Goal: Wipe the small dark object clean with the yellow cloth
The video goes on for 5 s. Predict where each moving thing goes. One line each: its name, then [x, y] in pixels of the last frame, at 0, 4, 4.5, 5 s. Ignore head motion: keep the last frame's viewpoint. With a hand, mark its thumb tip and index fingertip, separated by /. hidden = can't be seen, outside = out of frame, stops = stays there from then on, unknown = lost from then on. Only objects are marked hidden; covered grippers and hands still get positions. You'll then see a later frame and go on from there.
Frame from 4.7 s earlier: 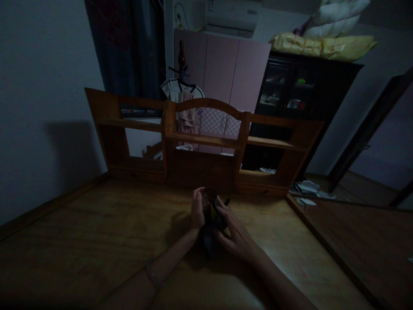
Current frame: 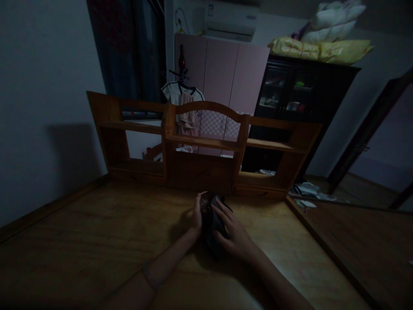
small dark glass jar: [205, 204] [212, 212] [212, 214] hidden
yellow and grey cloth: [216, 224] [223, 231] stops
left hand: [201, 195]/[209, 193] [214, 200]/[222, 207] [215, 200]/[224, 207] unknown

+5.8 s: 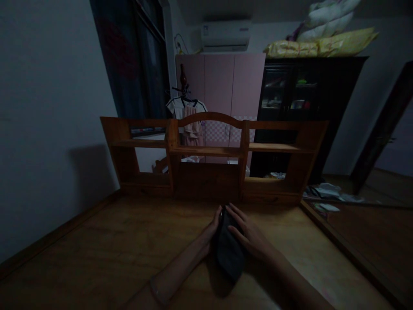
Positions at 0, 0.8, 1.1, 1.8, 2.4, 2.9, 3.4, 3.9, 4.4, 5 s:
left hand: [222, 208]/[235, 218] [214, 205]/[220, 206] [213, 204]/[219, 206] [217, 206]/[222, 207] [214, 204]/[221, 208] [213, 205]/[222, 209] [213, 205]/[222, 210] [214, 206]/[222, 210] [212, 208]/[220, 209] [215, 207]/[222, 209]

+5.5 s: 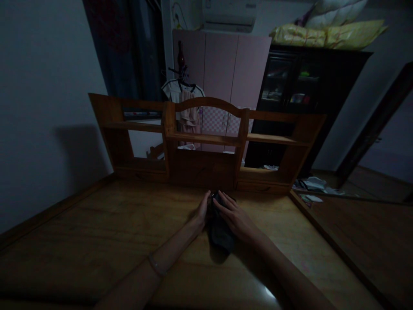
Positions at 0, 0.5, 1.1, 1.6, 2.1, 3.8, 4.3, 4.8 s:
small dark glass jar: [211, 203] [208, 203] [209, 205] [219, 202] [213, 200] [214, 201] [213, 199] [237, 198]
yellow and grey cloth: [222, 228] [221, 228] [223, 230] [225, 226] [224, 223] [232, 220] [257, 216] [282, 239]
right hand: [223, 214]/[215, 200] [222, 217]/[212, 206] [227, 214]/[222, 195] [232, 213]/[227, 192] [226, 213]/[221, 200] [251, 223]/[235, 206] [286, 222]/[275, 210] [284, 268]/[267, 251]

